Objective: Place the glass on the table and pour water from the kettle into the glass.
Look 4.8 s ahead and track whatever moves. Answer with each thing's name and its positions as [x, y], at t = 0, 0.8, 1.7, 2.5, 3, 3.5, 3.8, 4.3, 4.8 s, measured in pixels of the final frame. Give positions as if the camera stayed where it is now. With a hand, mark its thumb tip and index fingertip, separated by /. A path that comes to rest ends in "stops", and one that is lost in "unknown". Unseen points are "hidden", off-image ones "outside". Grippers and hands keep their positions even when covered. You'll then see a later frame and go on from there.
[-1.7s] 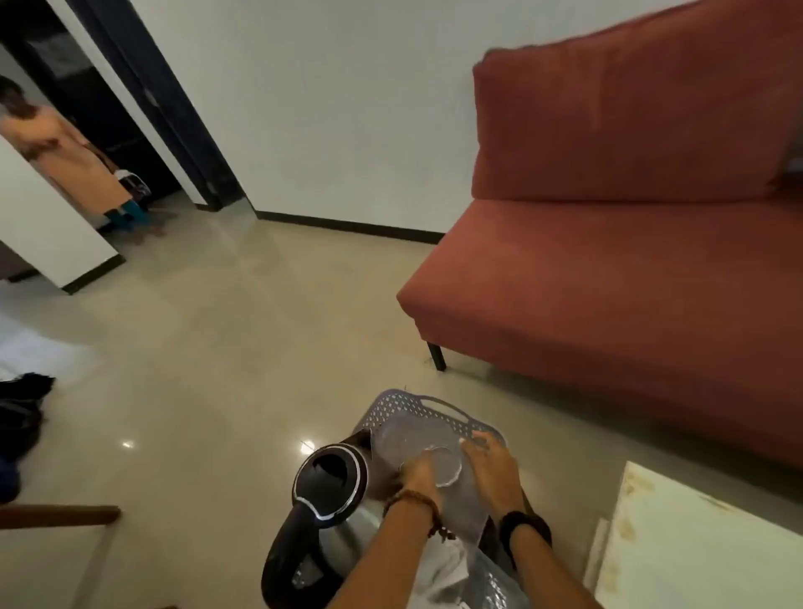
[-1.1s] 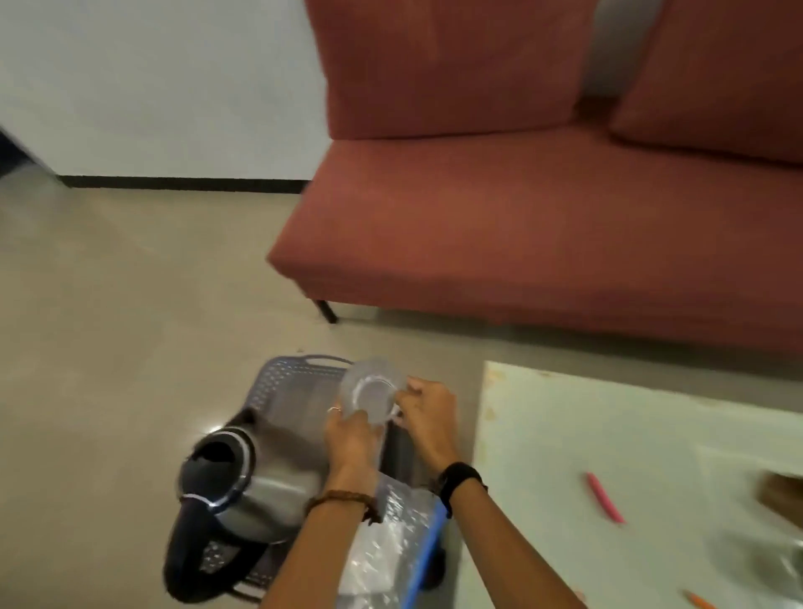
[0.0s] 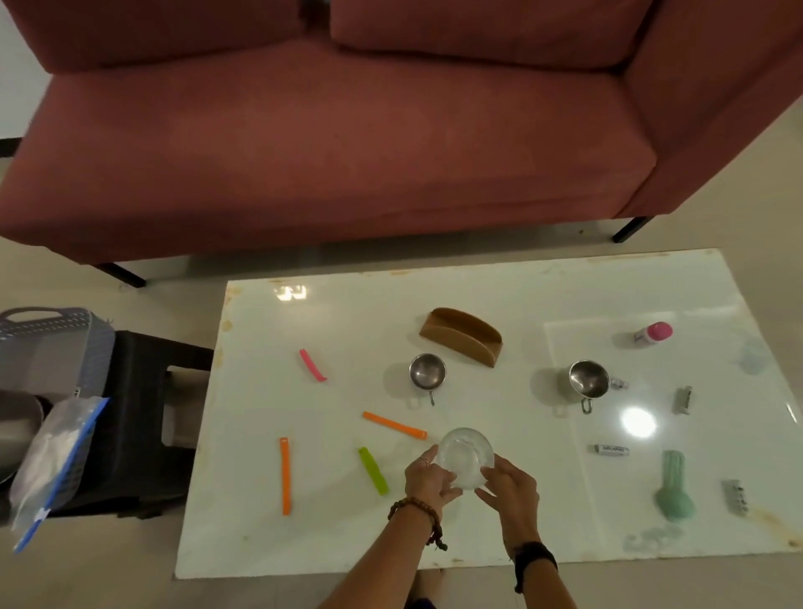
steel kettle with black handle: [15, 433] [15, 433] outside [319, 499] [579, 564] [564, 557] [565, 559] [575, 558] [579, 563]
left hand: [456, 488]/[442, 452] outside outside [285, 554]/[266, 512] [469, 506]/[423, 425] [480, 484]/[448, 425] [479, 484]/[447, 428] [475, 489]/[446, 430] [476, 491]/[446, 430]
right hand: [485, 475]/[478, 458] outside outside outside outside [558, 570]/[569, 574] [548, 556]/[558, 558] [553, 554]/[559, 549] [557, 553]/[565, 548]

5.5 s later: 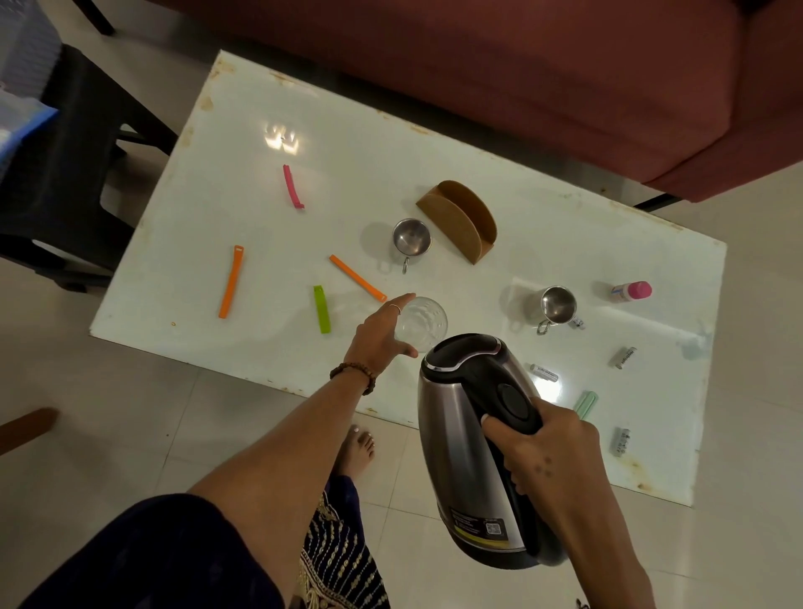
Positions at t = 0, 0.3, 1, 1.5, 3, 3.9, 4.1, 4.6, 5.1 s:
right hand: [485, 415]/[495, 418] [487, 418]/[498, 424] [480, 410]/[488, 414] [482, 405]/[491, 407] [480, 399]/[490, 402] [476, 403]/[487, 410] [476, 403]/[488, 411] [476, 404]/[487, 410] [478, 401]/[487, 405]

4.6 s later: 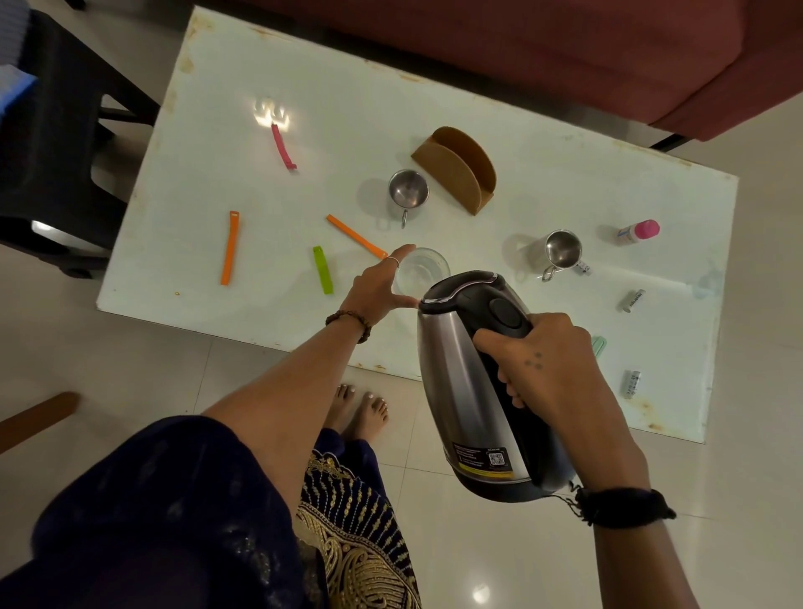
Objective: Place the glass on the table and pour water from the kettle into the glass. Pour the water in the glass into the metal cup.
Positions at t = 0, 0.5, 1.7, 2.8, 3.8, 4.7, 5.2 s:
clear drinking glass: [422, 271] [421, 270] [440, 282] [440, 282] [440, 282] [415, 291] [437, 280]
steel kettle with black handle: [486, 383] [484, 381] [319, 259] outside outside stops
left hand: [424, 303]/[409, 251] [422, 303]/[409, 252] [88, 279]/[109, 261] outside outside [398, 300]/[400, 236] [431, 295]/[452, 238]
right hand: [478, 334]/[490, 341] [480, 331]/[489, 337] [175, 331]/[202, 349] outside outside [406, 307]/[447, 260] [429, 290]/[464, 238]

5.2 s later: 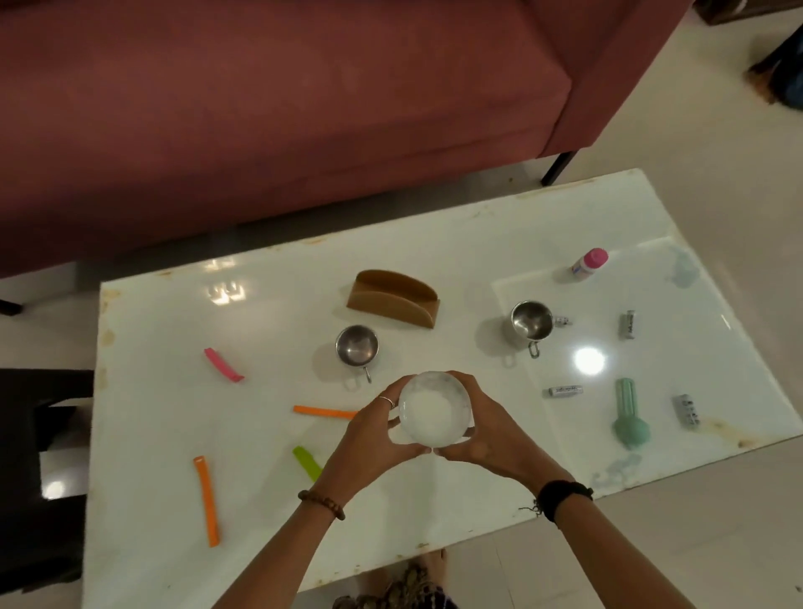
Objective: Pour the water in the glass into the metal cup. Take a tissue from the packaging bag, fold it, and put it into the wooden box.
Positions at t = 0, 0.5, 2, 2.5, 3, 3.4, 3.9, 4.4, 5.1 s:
clear drinking glass: [434, 409] [501, 267] [453, 254] [466, 247] stops
clear zip bag with blue seal: outside outside outside outside outside outside outside [158, 429] [265, 424]
left hand: [434, 449]/[423, 380] [520, 288]/[496, 228] [473, 270]/[444, 232] [378, 345]/[382, 327] outside outside outside [77, 406]/[87, 409] [186, 430]/[188, 430]
right hand: [428, 450]/[434, 377] [517, 288]/[524, 224] [468, 269]/[465, 220] [428, 334]/[400, 314] outside outside outside [100, 393]/[90, 366] [336, 366]/[338, 359]

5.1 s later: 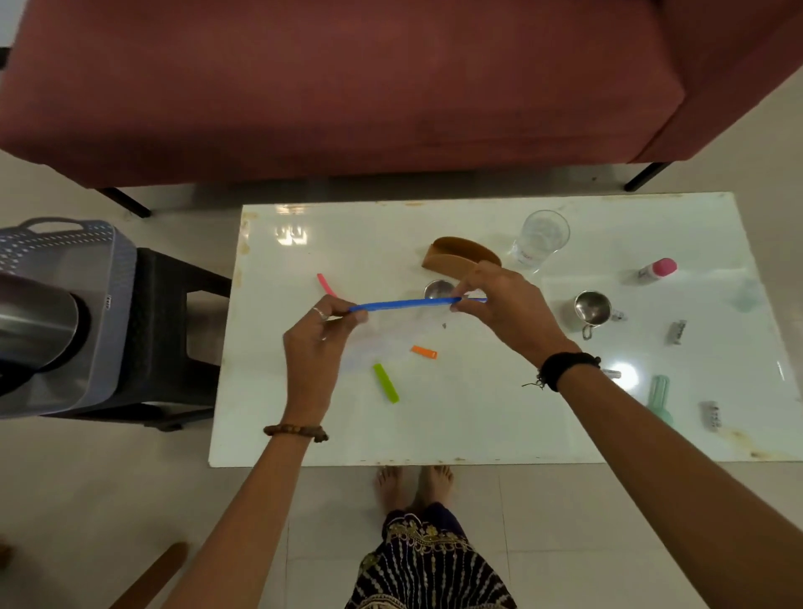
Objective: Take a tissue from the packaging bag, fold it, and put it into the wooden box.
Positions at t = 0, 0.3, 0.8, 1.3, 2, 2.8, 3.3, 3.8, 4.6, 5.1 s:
clear zip bag with blue seal: [395, 329] [397, 332] [400, 329] [366, 327] [365, 357] [400, 368] [395, 358] [397, 373] stops
white tissue: hidden hidden hidden hidden hidden hidden [460, 349] [452, 348] [425, 330] [450, 325]
left hand: [360, 316]/[360, 317] [371, 344]/[380, 339] [408, 320]/[407, 329] [339, 317]/[343, 328] [406, 339]/[396, 328] [393, 342]/[385, 327] [402, 332]/[378, 322] [425, 314]/[459, 314] [389, 295]/[430, 285] [372, 282]/[430, 271]
right hand: [453, 300]/[453, 297] [431, 298]/[450, 294] [414, 329]/[402, 325] [404, 321]/[406, 316] [407, 346]/[398, 351] [423, 354]/[420, 355] [467, 349]/[481, 344] [470, 313]/[474, 311] [438, 288]/[416, 283] [474, 247]/[457, 259]

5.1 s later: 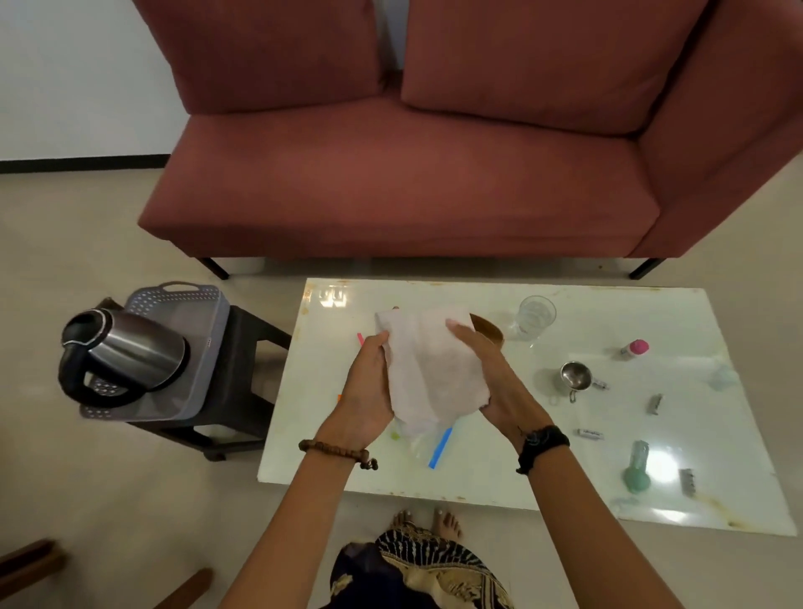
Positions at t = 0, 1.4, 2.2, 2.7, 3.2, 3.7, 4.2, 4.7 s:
white tissue: [433, 364] [389, 310] [439, 345] [473, 331] [475, 331] [479, 324] [488, 317] [487, 317]
left hand: [392, 338]/[424, 334] [365, 284]/[408, 286] [427, 310]/[424, 318] [453, 315]/[453, 316] [444, 317]/[444, 318] [461, 314]/[461, 326] [476, 301]/[485, 314] [482, 321]/[477, 307]
right hand: [447, 322]/[436, 328] [410, 333]/[386, 306] [472, 343]/[471, 336] [500, 338]/[498, 336] [501, 343]/[501, 346] [482, 341]/[493, 314] [482, 341]/[496, 316] [490, 351]/[501, 330]

